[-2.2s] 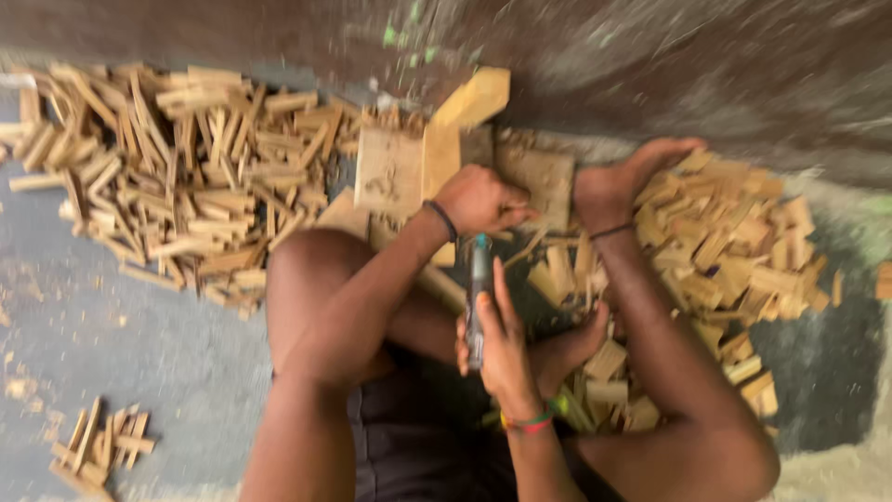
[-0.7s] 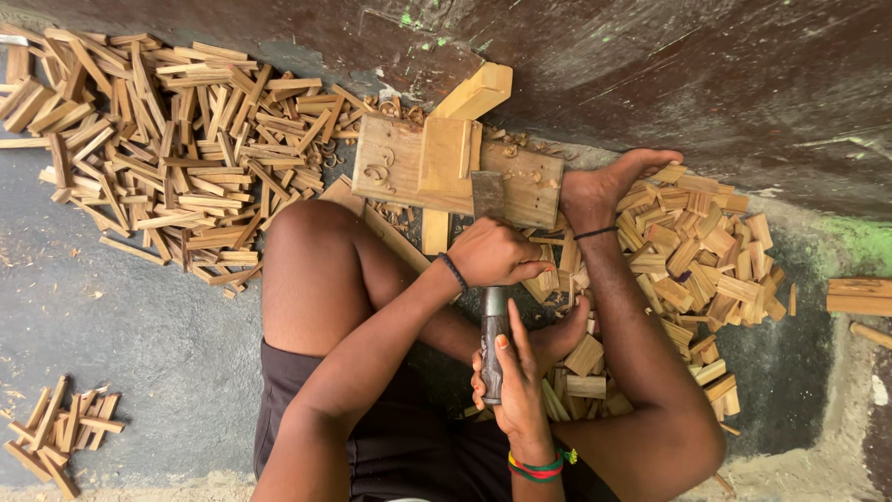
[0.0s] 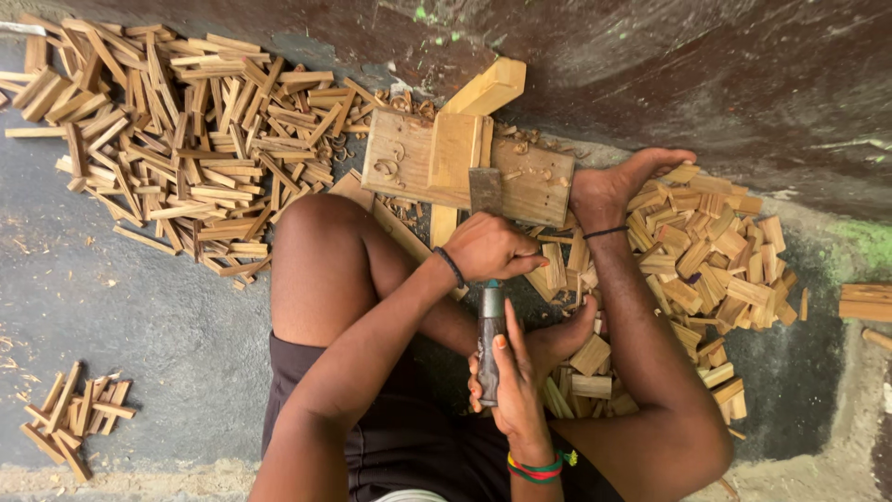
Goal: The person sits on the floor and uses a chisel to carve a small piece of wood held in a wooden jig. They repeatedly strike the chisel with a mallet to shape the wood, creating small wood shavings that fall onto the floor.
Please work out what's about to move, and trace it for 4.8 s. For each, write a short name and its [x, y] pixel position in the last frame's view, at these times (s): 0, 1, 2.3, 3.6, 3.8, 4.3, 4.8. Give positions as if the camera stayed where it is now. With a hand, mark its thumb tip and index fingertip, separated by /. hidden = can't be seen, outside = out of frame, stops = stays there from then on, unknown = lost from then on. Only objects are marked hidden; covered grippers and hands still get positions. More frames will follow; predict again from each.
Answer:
wide chisel with teal blade and dark handle: [491, 286] [487, 225] [491, 272] [502, 286] [501, 280] [492, 279] [491, 271]
left hand: [543, 265]/[520, 262] [541, 198]/[524, 191] [541, 248]/[511, 244] [482, 184]/[474, 148] [480, 180]/[469, 150] [508, 133]/[509, 124] [499, 111]/[485, 130]
right hand: [503, 337]/[509, 301] [488, 270]/[502, 233] [497, 324]/[509, 288] [493, 337]/[516, 303] [484, 330]/[512, 296] [474, 322]/[479, 320] [475, 317]/[478, 307]

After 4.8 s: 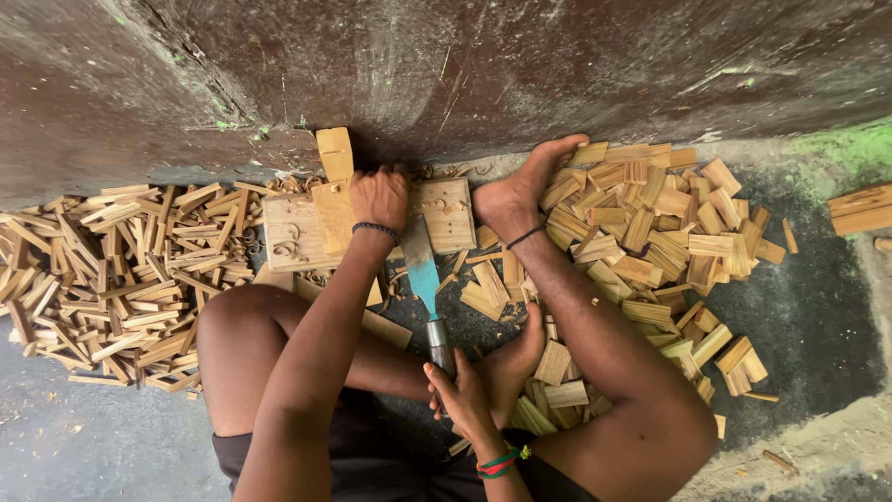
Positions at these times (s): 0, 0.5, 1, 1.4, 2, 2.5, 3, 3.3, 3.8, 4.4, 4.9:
wide chisel with teal blade and dark handle: [433, 315] [433, 315] [437, 316] [439, 314] [440, 316] [439, 316] [440, 316] [438, 316] [438, 319] [415, 346] [411, 344]
left hand: [394, 169]/[393, 189] [406, 181]/[405, 185] [357, 199]/[337, 199] [343, 193]/[321, 184] [358, 244]/[345, 210] [360, 241]/[344, 206] [358, 241]/[342, 210] [359, 240]/[341, 214] [356, 246]/[315, 188] [450, 320]/[437, 315] [439, 323]/[419, 318]
right hand: [426, 366]/[434, 354] [424, 362]/[432, 360] [428, 364]/[437, 360] [430, 363]/[438, 359] [431, 365]/[441, 359] [430, 365]/[440, 360] [431, 363]/[440, 359] [431, 368]/[439, 361] [442, 373]/[455, 346] [438, 400]/[449, 362] [434, 400]/[445, 361]

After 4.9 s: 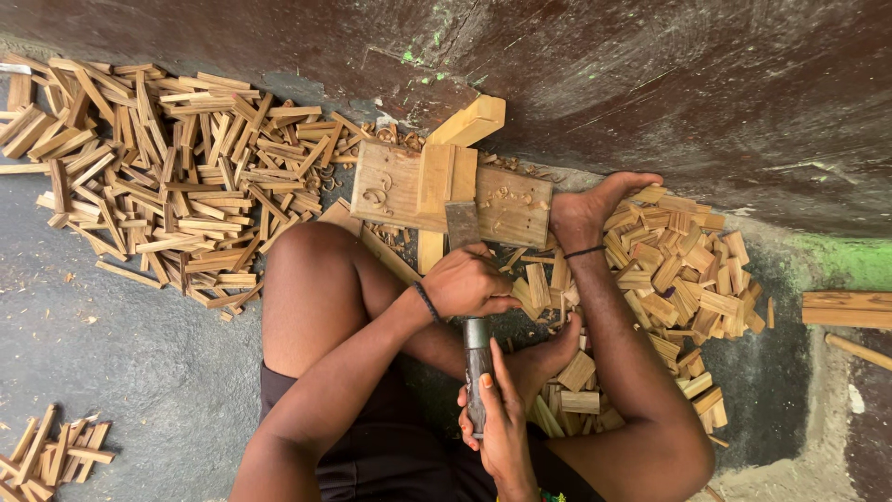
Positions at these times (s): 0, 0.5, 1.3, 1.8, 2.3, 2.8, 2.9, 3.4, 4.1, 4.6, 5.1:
wide chisel with teal blade and dark handle: [474, 319] [473, 317] [466, 313] [466, 294] [459, 285] [463, 291] [461, 295] [464, 283] [506, 279] [481, 283] [486, 274]
left hand: [516, 307]/[493, 297] [513, 306]/[489, 295] [508, 297]/[482, 283] [509, 283]/[478, 270] [508, 273]/[475, 260] [499, 277]/[483, 271] [503, 278]/[479, 271] [505, 258]/[488, 252] [481, 255]/[468, 223] [448, 226]/[432, 175] [453, 220]/[433, 171]
right hand: [485, 377]/[494, 342] [485, 374]/[493, 339] [465, 370]/[484, 333] [462, 351]/[480, 318] [457, 337]/[472, 302] [460, 345]/[479, 312] [461, 350]/[476, 317] [461, 332]/[481, 298] [503, 332]/[520, 302] [480, 333]/[496, 303] [486, 321]/[500, 293]

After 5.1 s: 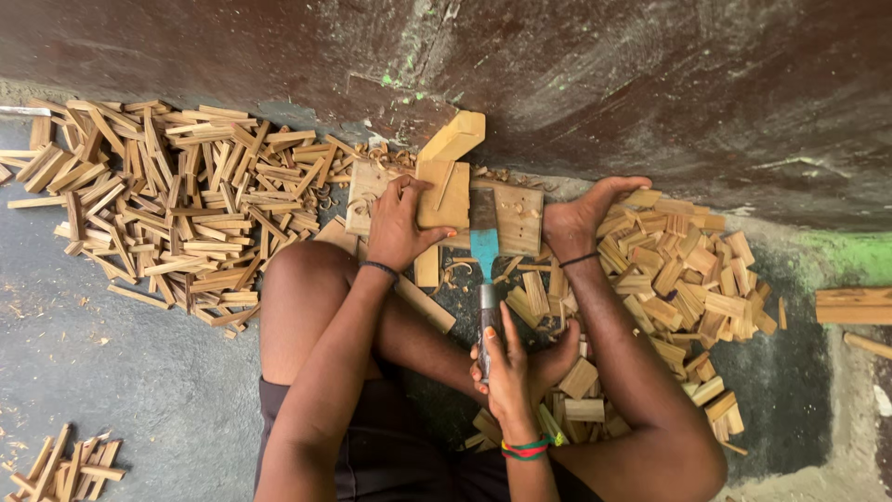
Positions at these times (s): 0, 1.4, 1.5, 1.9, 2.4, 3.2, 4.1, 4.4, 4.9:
wide chisel with teal blade and dark handle: [486, 284] [480, 294] [479, 294] [479, 293] [479, 292] [486, 303] [477, 311] [472, 297] [470, 291]
left hand: [450, 233]/[429, 187] [441, 211]/[427, 189] [438, 209]/[426, 199] [433, 211]/[419, 208] [439, 212]/[422, 211] [430, 228]/[420, 189] [521, 292]/[503, 284] [514, 271]/[496, 264] [512, 258]/[501, 256]
right hand: [487, 331]/[501, 303] [476, 343]/[494, 312] [475, 344]/[494, 313] [475, 343]/[495, 312] [475, 341]/[495, 311] [485, 351]/[502, 324] [486, 369]/[496, 336] [483, 353]/[489, 322] [473, 345]/[485, 315]

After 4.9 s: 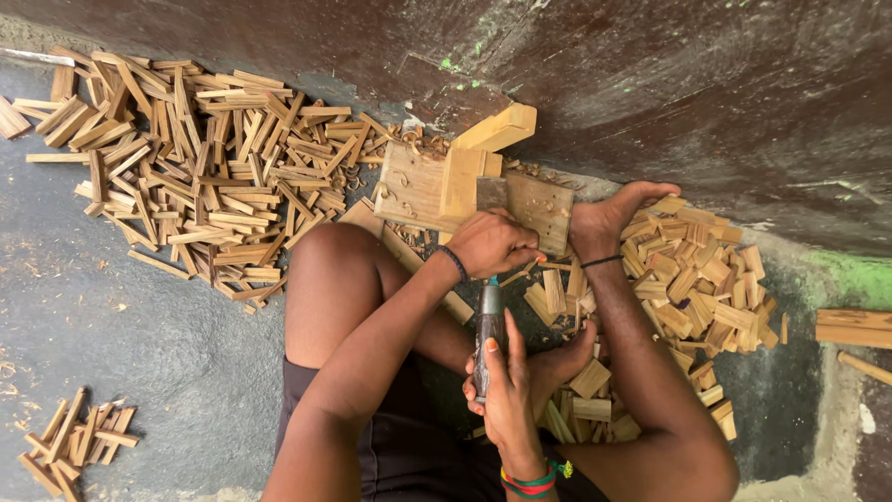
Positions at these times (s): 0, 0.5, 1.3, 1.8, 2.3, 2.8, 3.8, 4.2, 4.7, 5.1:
wide chisel with teal blade and dark handle: [491, 287] [486, 254] [497, 294] [498, 289] [481, 264] [519, 286] [514, 307] [514, 330] [497, 321] [484, 320]
left hand: [536, 258]/[525, 255] [531, 228]/[522, 220] [546, 271]/[527, 264] [543, 264]/[513, 256] [522, 232]/[501, 227] [492, 225]/[487, 208] [472, 212]/[455, 176] [542, 290]/[536, 248] [547, 303]/[526, 293] [535, 295]/[516, 288]
right hand: [491, 343]/[502, 312] [484, 300]/[495, 272] [507, 346]/[513, 314] [501, 344]/[510, 311] [468, 312]/[483, 283] [520, 337]/[524, 308] [510, 353]/[517, 327] [511, 382]/[527, 349] [506, 382]/[514, 344] [498, 379]/[504, 343]

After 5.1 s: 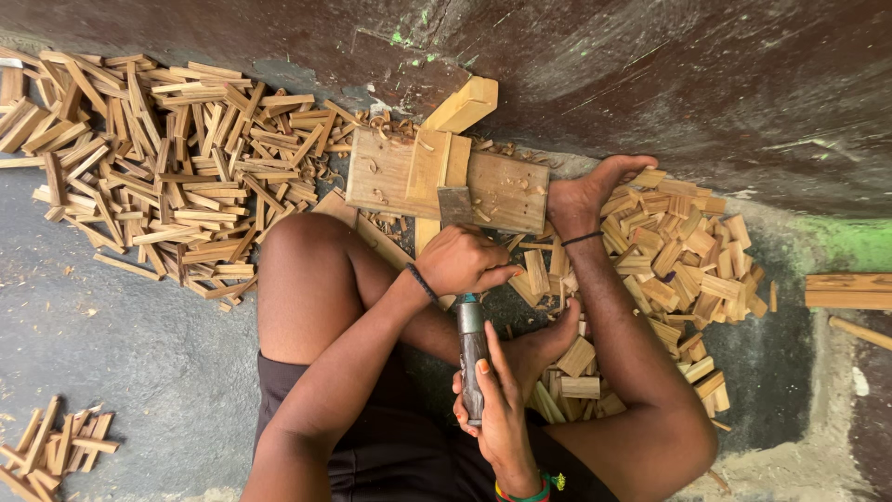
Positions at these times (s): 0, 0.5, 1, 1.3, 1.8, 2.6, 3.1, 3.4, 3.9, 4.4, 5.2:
wide chisel with teal blade and dark handle: [466, 303] [468, 301] [456, 302] [455, 299] [453, 277] [458, 242] [487, 279] [479, 295] stops
left hand: [514, 273]/[496, 268] [516, 268]/[485, 265] [507, 268]/[473, 262] [507, 269]/[477, 263] [509, 252]/[472, 239] [523, 210]/[494, 198] [537, 266]/[521, 258] [530, 273]/[509, 270] stops
right hand: [482, 361]/[488, 324] [487, 358]/[490, 323] [460, 362]/[474, 325] [454, 358]/[471, 321] [447, 333]/[468, 298] [458, 292]/[474, 258] [489, 335]/[500, 301] [487, 348]/[496, 312] [486, 353]/[493, 318] [480, 350]/[488, 317] [489, 349]/[495, 317]

